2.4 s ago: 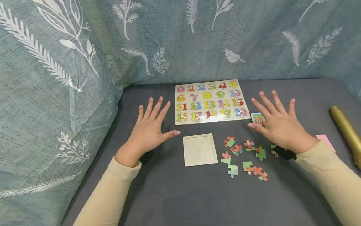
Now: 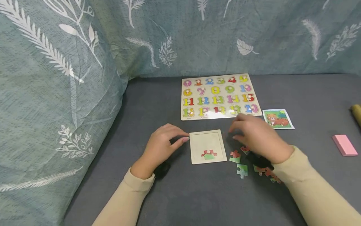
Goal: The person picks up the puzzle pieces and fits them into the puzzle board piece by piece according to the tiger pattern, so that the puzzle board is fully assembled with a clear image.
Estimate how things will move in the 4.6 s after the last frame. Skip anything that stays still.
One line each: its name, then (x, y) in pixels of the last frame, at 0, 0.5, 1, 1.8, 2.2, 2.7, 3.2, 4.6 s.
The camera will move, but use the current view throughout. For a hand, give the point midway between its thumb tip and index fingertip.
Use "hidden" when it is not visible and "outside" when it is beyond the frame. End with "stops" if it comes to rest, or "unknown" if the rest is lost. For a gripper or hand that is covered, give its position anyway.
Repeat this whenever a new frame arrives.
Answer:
orange and dark green edge puzzle piece: (245, 149) (245, 154) (221, 145) (217, 142) (214, 146) stops
orange and green corner puzzle piece: (235, 156) (235, 156) (235, 156) (235, 156) (235, 156) (235, 156) (235, 156) (220, 154)
left hand: (181, 139) (185, 149) (190, 155) (196, 161) unknown
right hand: (223, 140) (237, 150) (214, 142) (210, 140) (207, 144) (208, 147) (208, 146) (210, 150)

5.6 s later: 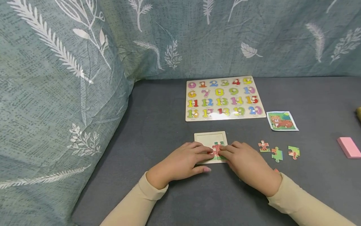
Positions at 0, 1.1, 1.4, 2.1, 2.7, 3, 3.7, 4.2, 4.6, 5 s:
green and blue corner puzzle piece: hidden hidden (244, 174) (219, 136) stops
green corner puzzle piece with orange tab: hidden hidden hidden (261, 169) (261, 169) (261, 169) (261, 169) (261, 169) (236, 138) (221, 135)
left hand: (205, 162) (204, 162) (204, 161) (204, 160) (204, 160) (203, 160) (204, 160) (198, 147) (191, 144) (191, 145)
right hand: (213, 155) (218, 161) (232, 172) (210, 136) (207, 135) (207, 135) (250, 161) (250, 167) (225, 141) (211, 133)

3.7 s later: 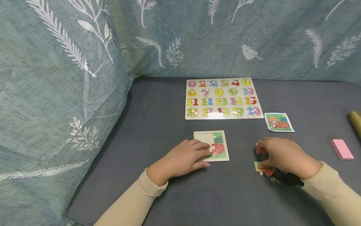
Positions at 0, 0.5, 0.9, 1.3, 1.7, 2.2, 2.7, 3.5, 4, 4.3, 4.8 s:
green corner puzzle piece with orange tab: (259, 167) (259, 167) (236, 138) (221, 134) (202, 139) stops
tiger face puzzle piece: (260, 148) (260, 148) (260, 148) (260, 148) (260, 148) (261, 146) (256, 149) (201, 144) (201, 147) (201, 146) (202, 144)
left hand: (203, 158) (198, 146) (191, 142) (191, 143) (189, 144) (194, 145) (193, 144) (189, 139) (190, 142) stops
right hand: (248, 161) (248, 166) (224, 140) (211, 132) (196, 135) (251, 146) (244, 149) (195, 144) (197, 151) (196, 150) (212, 148)

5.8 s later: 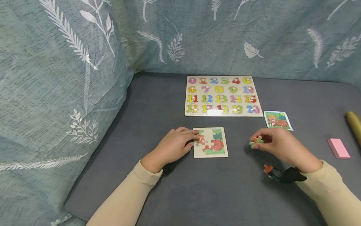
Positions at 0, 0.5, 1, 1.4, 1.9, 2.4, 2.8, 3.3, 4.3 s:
green edge puzzle piece with blue patch: (257, 142) (221, 127) (212, 128) (206, 132) (207, 133) stops
orange tiger body puzzle piece: (270, 171) (270, 171) (270, 171) (270, 171) (270, 171) (270, 171) (271, 172) (238, 147) (210, 140)
right hand: (241, 144) (213, 126) (201, 128) (198, 132) (198, 137) (235, 147) (262, 170) (229, 149) (204, 137)

